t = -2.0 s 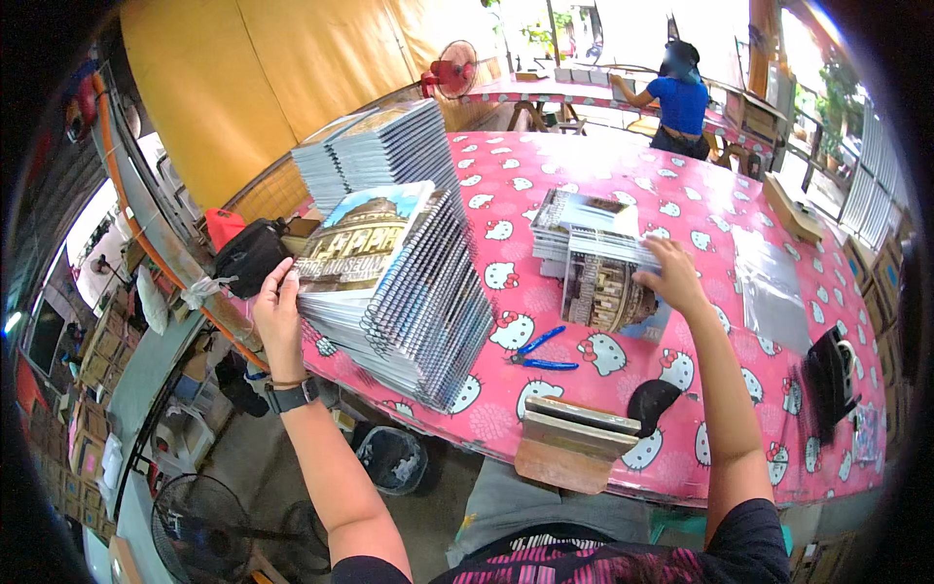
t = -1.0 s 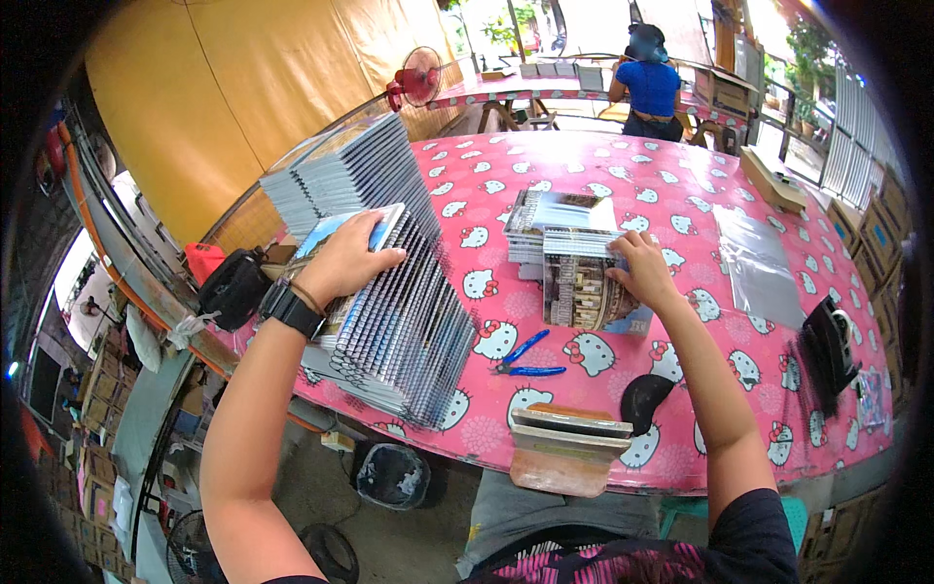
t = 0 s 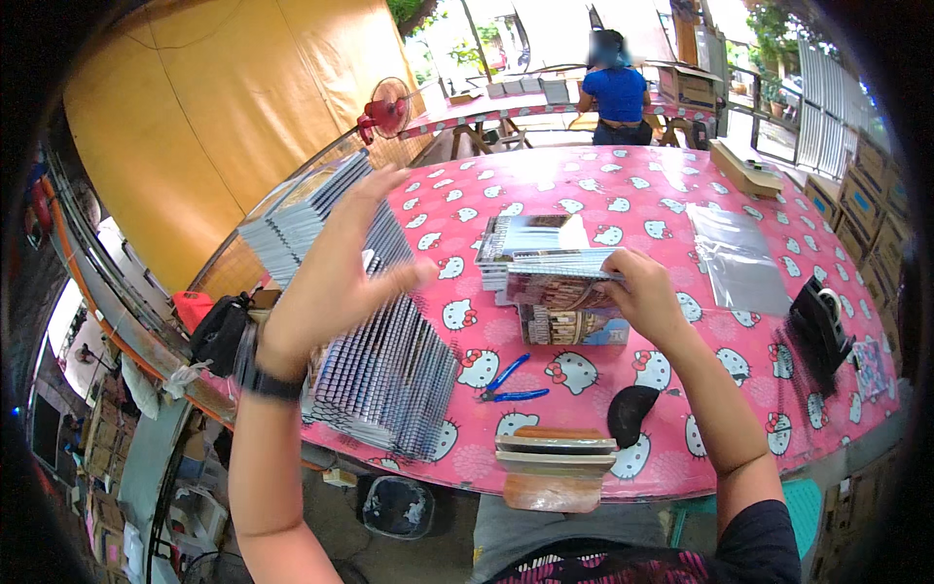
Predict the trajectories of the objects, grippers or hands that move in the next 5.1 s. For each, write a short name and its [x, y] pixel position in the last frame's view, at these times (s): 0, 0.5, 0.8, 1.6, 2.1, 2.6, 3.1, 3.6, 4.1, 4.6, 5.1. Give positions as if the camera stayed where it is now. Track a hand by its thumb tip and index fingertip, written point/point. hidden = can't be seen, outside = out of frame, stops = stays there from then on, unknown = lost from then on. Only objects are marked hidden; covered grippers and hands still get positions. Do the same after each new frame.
notebook with domed building cover: [569, 283] [576, 408] [575, 427] [588, 445] [531, 446] [533, 444] [557, 444] [549, 434] [545, 438] [539, 447] [552, 437]
black spiral binding coil: hidden hidden hidden hidden hidden [782, 406] [730, 428] [673, 440] [664, 451] [633, 464] [648, 448]
left hand: [430, 277]/[393, 167] [505, 419]/[502, 398] [514, 439]/[504, 423] [526, 443]/[536, 423] [458, 425]/[471, 414] [452, 411]/[474, 411] [638, 475]/[613, 413] [624, 459]/[619, 436] [607, 461]/[613, 449] [598, 471]/[606, 466] [618, 457]/[624, 436]
right hand: [607, 286]/[611, 270] [670, 368]/[696, 319] [619, 448]/[621, 433] [619, 460]/[621, 445] [588, 439]/[582, 421] [775, 376]/[784, 363] [724, 405]/[718, 367] [658, 448]/[654, 427] [646, 462]/[643, 449] [647, 473]/[643, 475] [653, 459]/[648, 439]

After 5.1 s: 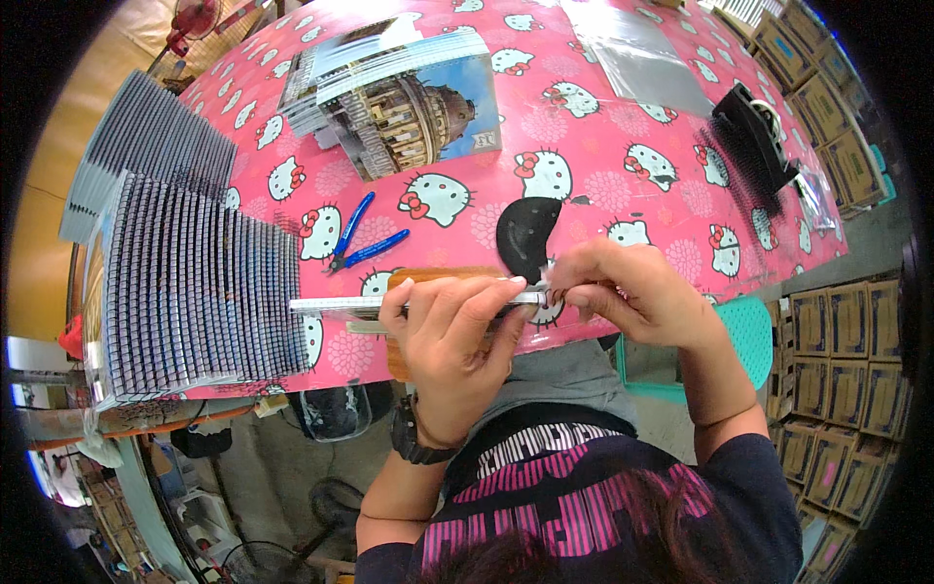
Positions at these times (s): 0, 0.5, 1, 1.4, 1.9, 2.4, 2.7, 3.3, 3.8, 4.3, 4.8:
notebook with domed building cover: [417, 307] [401, 296] [413, 288] [403, 290] [399, 296] [394, 299] [409, 293] [412, 298] [417, 300] [440, 299] [447, 299]
black curved rubber pad: [525, 234] [520, 231] [555, 231] [551, 219] [551, 241] [546, 246] [545, 228] [562, 280] [477, 291] [460, 288] [433, 293]
black spiral binding coil: [562, 296] [590, 294] [587, 319] [583, 326] [592, 327] [606, 312] [598, 307] [587, 329] [549, 316] [527, 316] [513, 320]
wooden slotted book holder: [435, 321] [435, 321] [435, 321] [435, 321] [435, 321] [435, 321] [435, 321] [435, 321] [469, 331] stops
left hand: [520, 315]/[519, 286] [562, 313]/[553, 299] [566, 336]/[554, 308] [574, 329]/[553, 291] [549, 316]/[533, 299] [542, 322]/[530, 296] [517, 308]/[497, 284] [491, 312]/[439, 259] [459, 305]/[311, 246] [392, 293]/[324, 260] [380, 290]/[334, 258]
right hand: [575, 311]/[559, 284] [534, 248]/[512, 212] [571, 249]/[559, 204] [559, 272]/[549, 236] [550, 286]/[535, 230] [546, 286]/[537, 227] [566, 237]/[536, 213] [593, 286]/[526, 265] [558, 281]/[456, 215] [553, 276]/[457, 254] [497, 294]/[447, 269]

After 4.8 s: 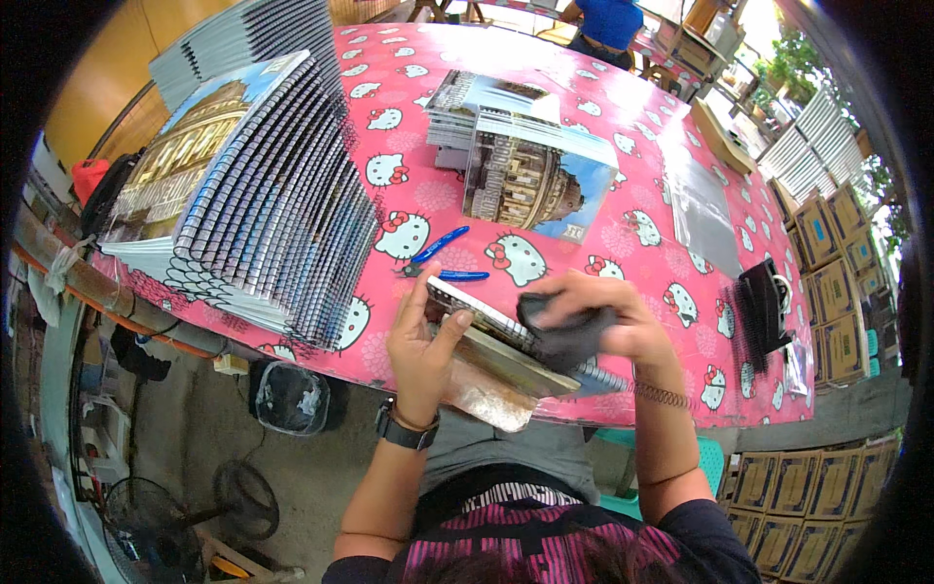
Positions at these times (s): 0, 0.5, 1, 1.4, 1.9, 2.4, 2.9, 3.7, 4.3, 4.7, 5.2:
notebook with domed building cover: [518, 345] [521, 349] [522, 347] [532, 349] [604, 371] [584, 387] [138, 46] [198, 150] [194, 124] stops
black curved rubber pad: [566, 330] [563, 312] [527, 293] [530, 285] [530, 288] stops
black spiral binding coil: [598, 374] [574, 356] [552, 338] [551, 333] [601, 312] [591, 325] [397, 48] [256, 169] [228, 156] stops
left hand: [465, 312]/[433, 265] [456, 308]/[424, 264] [453, 301]/[439, 264] [462, 304]/[451, 266] [579, 329]/[564, 286] [573, 338]/[544, 295] [72, 262]/[64, 229] [99, 219]/[127, 191] [157, 411]/[157, 383] [445, 295]/[418, 247] [414, 288]/[393, 253]
right hand: [609, 348]/[550, 319] [587, 309]/[539, 299] [550, 287]/[513, 286] [526, 307]/[528, 267] [600, 331]/[609, 275] [595, 338]/[589, 298] unknown

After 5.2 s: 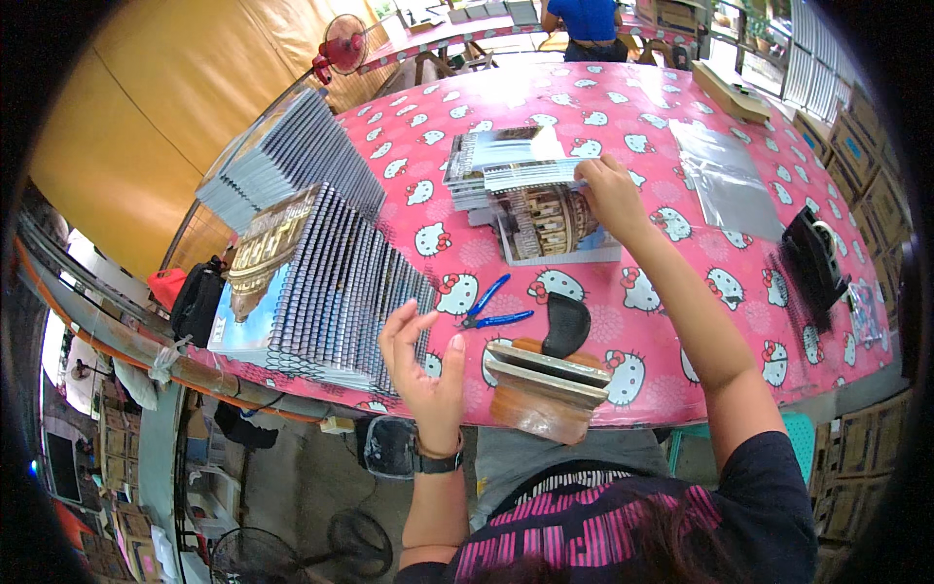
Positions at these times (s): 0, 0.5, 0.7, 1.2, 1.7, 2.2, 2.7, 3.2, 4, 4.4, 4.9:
notebook with domed building cover: [552, 213] [558, 212] [549, 189] [523, 326] [550, 335] [535, 358] [603, 379] [569, 377] stops
left hand: [457, 341]/[435, 319] [460, 332]/[438, 311] [476, 316]/[440, 285] [463, 334]/[443, 314] [490, 342]/[478, 310] [479, 356]/[467, 330] [500, 359]/[490, 333] [486, 346]/[485, 334] [500, 346]/[497, 339] [498, 346]/[496, 338] [492, 343]/[499, 345]
right hand: [585, 190]/[578, 178] [591, 189]/[577, 173] [598, 200]/[581, 183] [618, 367]/[623, 321] [601, 388]/[608, 366] [601, 405]/[603, 380] [606, 419]/[612, 360] [602, 381]/[594, 361] [771, 296]/[782, 293] [760, 290]/[767, 279] [770, 289]/[774, 275]

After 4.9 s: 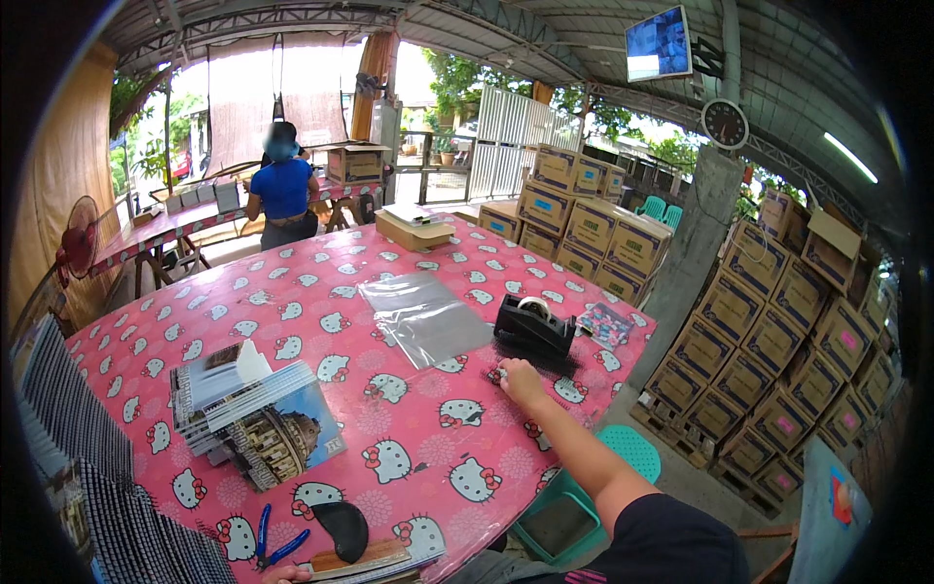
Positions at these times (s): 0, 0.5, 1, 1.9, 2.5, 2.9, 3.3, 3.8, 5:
notebook with domed building cover: [379, 571] [345, 552] [339, 555] [310, 572] [307, 574] [316, 574] [321, 566] stops
black spiral binding coil: [504, 380] [455, 453] [419, 501] [422, 518] [419, 520] [421, 520] [413, 517] [411, 509] [412, 519]
left hand: [293, 574]/[301, 573] [256, 581]/[246, 575] [396, 541]/[369, 538] [393, 547]/[384, 546] [393, 550]/[378, 541] [391, 552]/[387, 547] [386, 541]/[378, 535] [384, 538]/[376, 533] [394, 551]/[388, 544]
right hand: [503, 381]/[500, 367] [450, 452]/[433, 432] [413, 508]/[387, 481] [414, 531]/[398, 525] [411, 540]/[395, 533] [418, 538]/[390, 529] [414, 533]/[380, 518] [409, 522]/[379, 507] [406, 527]/[394, 520]

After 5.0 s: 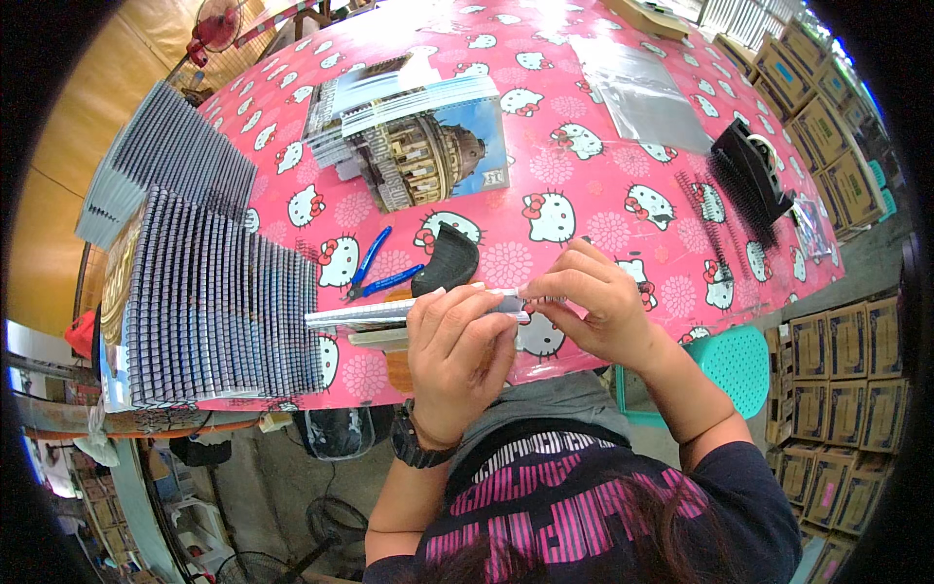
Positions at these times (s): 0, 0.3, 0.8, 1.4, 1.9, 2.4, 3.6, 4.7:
black curved rubber pad: [450, 258] [450, 258] [450, 258] [450, 258] [439, 264] [492, 268] [513, 275] [445, 282]
black spiral binding coil: [552, 299] [552, 291] [557, 293] [559, 304] [595, 326] [613, 309] [586, 304] [528, 310]
wooden slotted book holder: [401, 345] [401, 345] [401, 345] [401, 345] [401, 345] [401, 345] [401, 345] [407, 363]
left hand: [508, 329]/[507, 319] [505, 326]/[505, 317] [508, 316]/[503, 306] [522, 333]/[521, 302] [527, 331]/[523, 307] [516, 319]/[521, 299] [485, 329]/[463, 293] [380, 317]/[325, 289]
right hand: [539, 306]/[531, 291] [542, 307]/[527, 277] [547, 308]/[533, 289] [544, 320]/[511, 267] [450, 296]/[432, 243] [499, 305]/[487, 249] [583, 278]/[526, 278] [503, 281]/[481, 275]

